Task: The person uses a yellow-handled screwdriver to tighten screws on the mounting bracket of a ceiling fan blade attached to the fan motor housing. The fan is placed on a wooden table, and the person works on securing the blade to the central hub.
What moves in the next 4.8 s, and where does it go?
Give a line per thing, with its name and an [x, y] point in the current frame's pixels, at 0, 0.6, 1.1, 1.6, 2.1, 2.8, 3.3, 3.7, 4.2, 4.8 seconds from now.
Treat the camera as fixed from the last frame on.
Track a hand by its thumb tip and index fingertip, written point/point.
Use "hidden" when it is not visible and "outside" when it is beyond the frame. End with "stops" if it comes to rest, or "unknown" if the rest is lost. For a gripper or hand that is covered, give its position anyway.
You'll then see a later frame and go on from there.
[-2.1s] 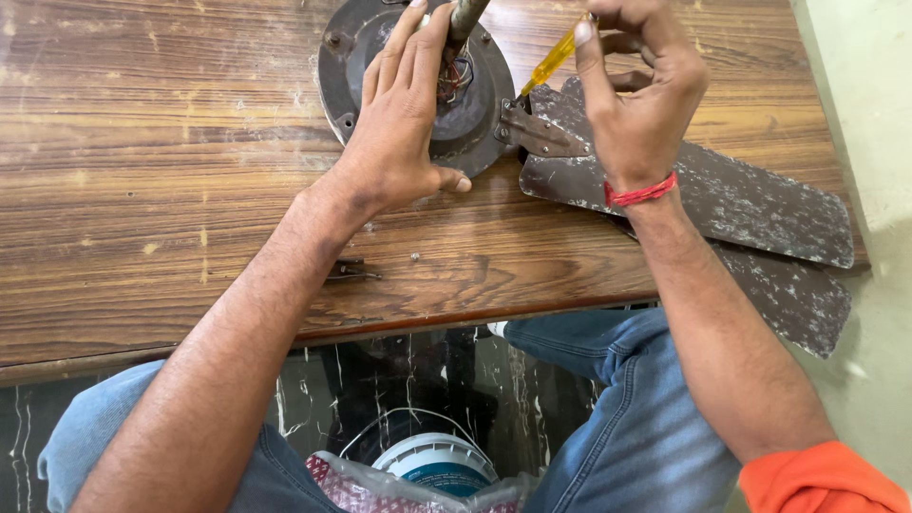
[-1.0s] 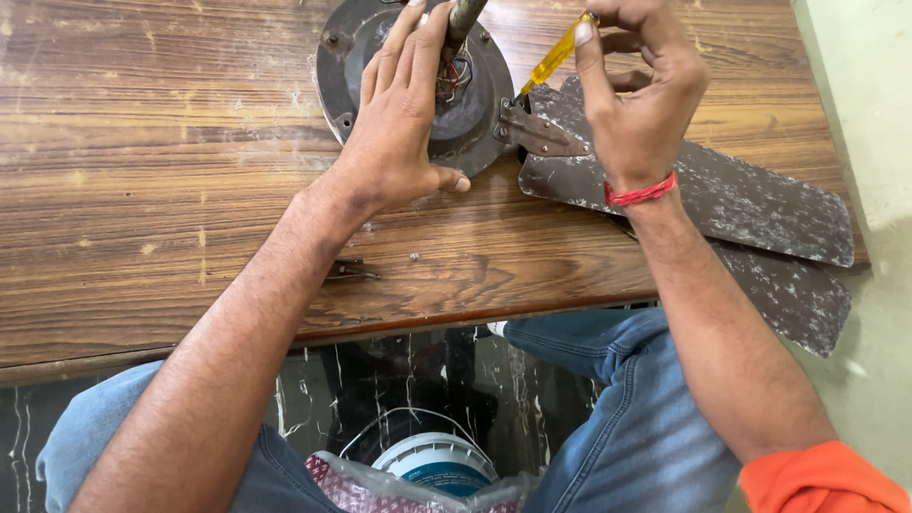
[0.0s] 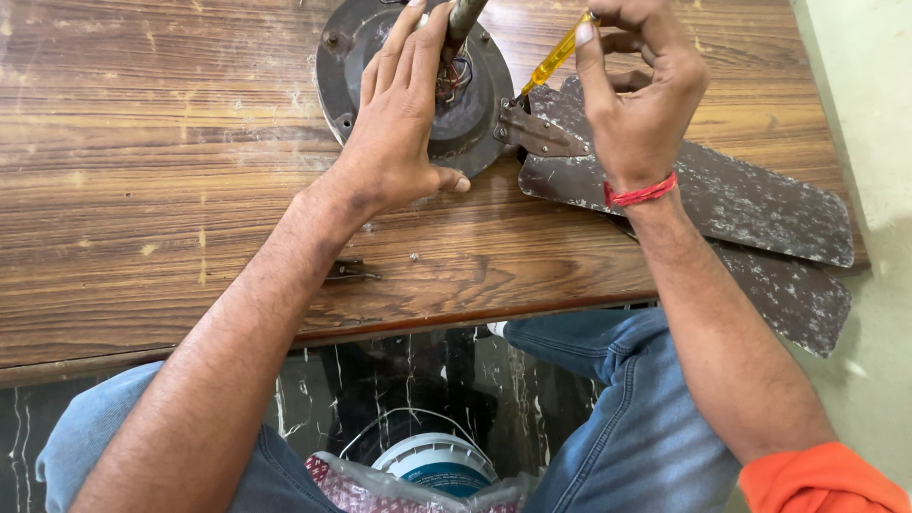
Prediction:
yellow-handled screwdriver: [553, 60] [553, 60] [553, 59] [552, 58] [552, 59] [552, 59] [552, 60] [554, 58] [554, 58] [567, 73]
right hand: [590, 29]/[589, 15] [584, 22]/[584, 20] [583, 26]/[586, 21] [585, 35]/[587, 22] [582, 28]/[586, 22] [582, 35]/[583, 23] [580, 34]/[588, 22] [583, 35]/[588, 22] [584, 36]/[599, 13] [622, 40]/[598, 42]

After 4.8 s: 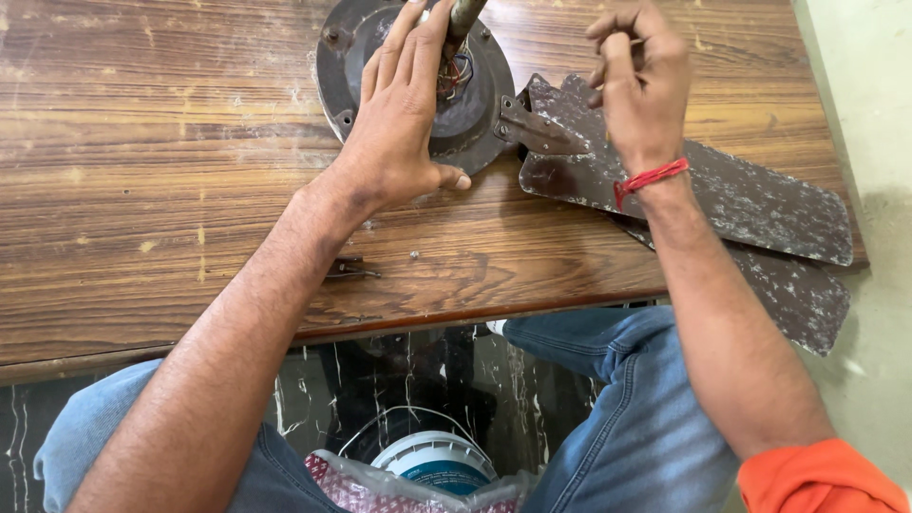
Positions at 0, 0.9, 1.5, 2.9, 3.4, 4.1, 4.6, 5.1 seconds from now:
yellow-handled screwdriver: [566, 70] [583, 89] [586, 86] [570, 180] [533, 158] [509, 153] [477, 238] [459, 251]
ceiling fan motor with attached blade: [436, 86] [433, 79] [425, 70] [420, 79] stops
small metal nut: hidden hidden hidden hidden hidden hidden [451, 241] [430, 259]
left hand: [468, 184]/outside [480, 179]/[434, 1] [476, 169]/outside [454, 171]/outside [455, 171]/outside [450, 174]/outside [453, 171]/outside [454, 165]/outside
right hand: [621, 37]/[597, 39] [548, 85]/[548, 86] [533, 123]/[539, 83] [529, 214]/[521, 209] [506, 159]/[518, 130] [498, 157]/[509, 125] [458, 248]/[452, 232] [443, 264]/[439, 246]

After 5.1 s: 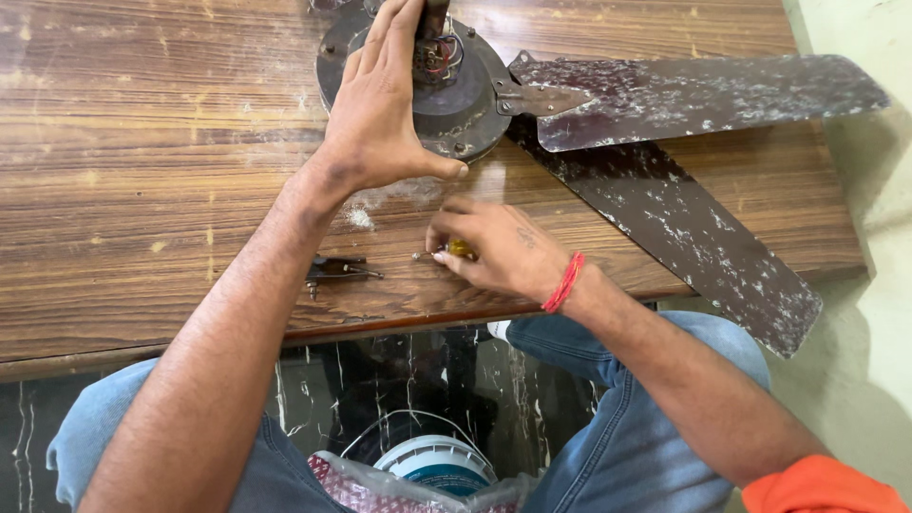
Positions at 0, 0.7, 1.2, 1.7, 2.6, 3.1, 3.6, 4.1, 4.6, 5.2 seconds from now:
yellow-handled screwdriver: [457, 248] [452, 246] [472, 228] [566, 99] [541, 83] stops
left hand: [454, 163]/outside [457, 166]/outside [458, 168]/outside [469, 175]/outside [465, 180]/[432, 2] [466, 175]/outside stops
right hand: [442, 260]/[438, 242] [431, 261]/[430, 244] [441, 254]/[439, 240] [584, 56]/[572, 22] [545, 57]/[560, 30] [542, 61]/[556, 30] [545, 57]/[553, 28] [548, 52]/[543, 29] [553, 53]/[564, 20] [562, 59]/[571, 35]

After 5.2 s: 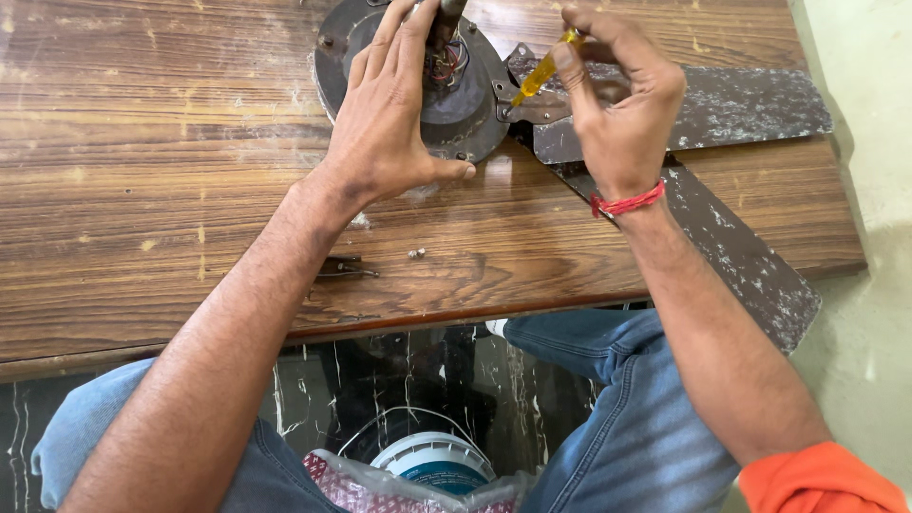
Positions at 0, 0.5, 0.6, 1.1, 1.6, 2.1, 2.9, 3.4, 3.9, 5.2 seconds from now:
right hand: [561, 55]/[569, 31] [569, 41]/[581, 19] stops

